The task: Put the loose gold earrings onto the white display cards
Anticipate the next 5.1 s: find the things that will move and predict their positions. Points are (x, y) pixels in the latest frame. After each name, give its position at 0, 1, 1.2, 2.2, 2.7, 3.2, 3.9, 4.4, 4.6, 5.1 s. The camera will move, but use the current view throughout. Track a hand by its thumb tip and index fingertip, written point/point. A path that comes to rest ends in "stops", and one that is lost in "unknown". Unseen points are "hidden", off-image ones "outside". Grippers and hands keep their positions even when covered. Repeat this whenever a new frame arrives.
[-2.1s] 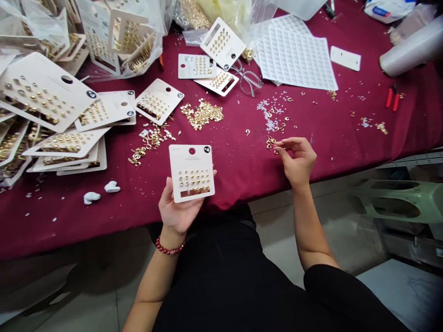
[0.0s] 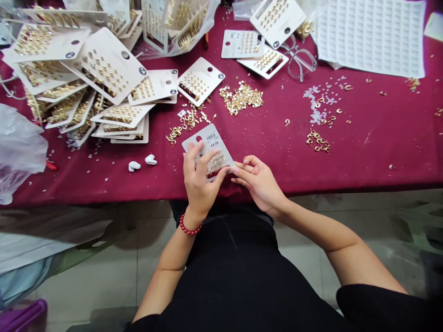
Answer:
right hand: (233, 168)/(245, 164) (283, 104)/(281, 114) (268, 108)/(260, 98) (248, 126)/(246, 126) (245, 123)/(245, 123) (227, 158)/(239, 154) (224, 161)/(245, 159) stops

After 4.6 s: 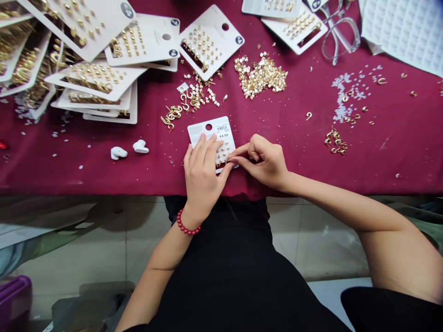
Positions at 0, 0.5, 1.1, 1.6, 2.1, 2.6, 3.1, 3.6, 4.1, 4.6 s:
right hand: (231, 159)/(257, 162) (233, 158)/(259, 162) (236, 158)/(256, 158) (235, 153)/(235, 146) (222, 147)/(217, 148) (216, 155)/(218, 148) (226, 155)/(221, 144) (228, 153)/(218, 148) (227, 153)/(215, 149) (227, 152)/(221, 154)

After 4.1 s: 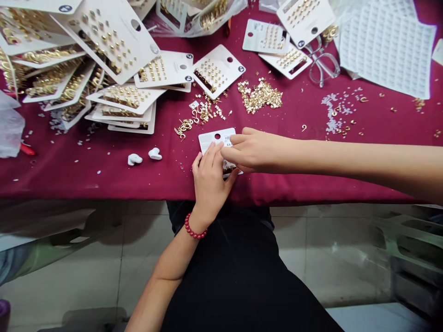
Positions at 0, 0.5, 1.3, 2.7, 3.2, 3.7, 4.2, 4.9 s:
right hand: (233, 159)/(222, 156) (234, 158)/(228, 160) (242, 164)/(258, 164) (379, 87)/(375, 116) (321, 102)/(324, 101) (310, 113)/(317, 104) (288, 129)/(293, 122) (237, 164)/(241, 161)

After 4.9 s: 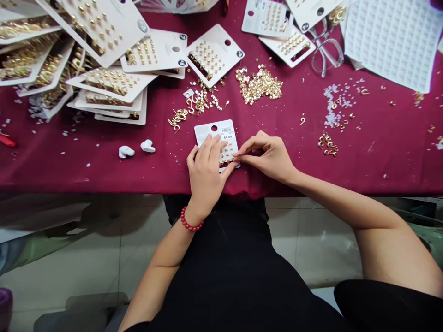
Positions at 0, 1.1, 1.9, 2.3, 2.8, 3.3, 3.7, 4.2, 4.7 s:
right hand: (234, 158)/(238, 155) (233, 160)/(238, 156) (231, 161)/(234, 155) (227, 163)/(228, 151) (221, 166)/(228, 152) (224, 167)/(228, 153) (221, 165)/(232, 152) (216, 154)/(234, 152) (232, 152)/(235, 154)

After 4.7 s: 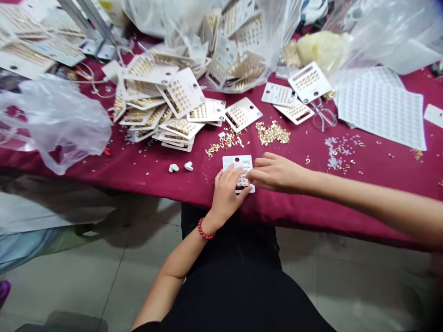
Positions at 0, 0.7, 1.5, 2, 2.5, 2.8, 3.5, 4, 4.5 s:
white earring display card: (238, 174) (201, 139) (143, 59) (138, 61) stops
white earring display card: hidden hidden hidden hidden (234, 16) (236, 42) (247, 174) stops
left hand: (250, 183)/(245, 169) (171, 129)/(193, 122) (139, 57)/(127, 56) (238, 59)/(236, 32) (221, 8)/(220, 6) (227, 68)/(223, 52) (250, 202)/(249, 181) (214, 153)/(215, 146) (213, 148)/(216, 148)
right hand: (250, 178)/(252, 180) (274, 188)/(275, 185) (284, 196)/(291, 211) (288, 196)/(293, 211) (288, 196)/(295, 210) (286, 194)/(295, 208) (320, 186)/(315, 181) (305, 183)/(300, 173) (290, 187)/(286, 181)

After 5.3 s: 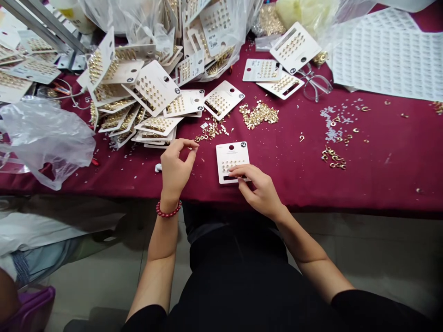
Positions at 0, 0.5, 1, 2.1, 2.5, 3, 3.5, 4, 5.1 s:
small gold hoop earring: (197, 146) (228, 175) (243, 168) (180, 223) (188, 227) (205, 217) (217, 222) (247, 181) (241, 176)
left hand: (195, 148)/(197, 146) (227, 172)/(215, 174) (214, 170)/(210, 135) (114, 198)/(138, 171) (123, 196)/(154, 159) (126, 188)/(155, 155) (150, 184)/(168, 154) (244, 169)/(223, 138) (233, 168)/(219, 150)
right hand: (241, 179)/(230, 178) (227, 179)/(229, 171) (245, 169)/(244, 166) (183, 221)/(177, 223) (189, 221)/(179, 211) (202, 222)/(201, 221) (218, 221)/(215, 223) (249, 184)/(250, 182) (242, 181)/(241, 173)

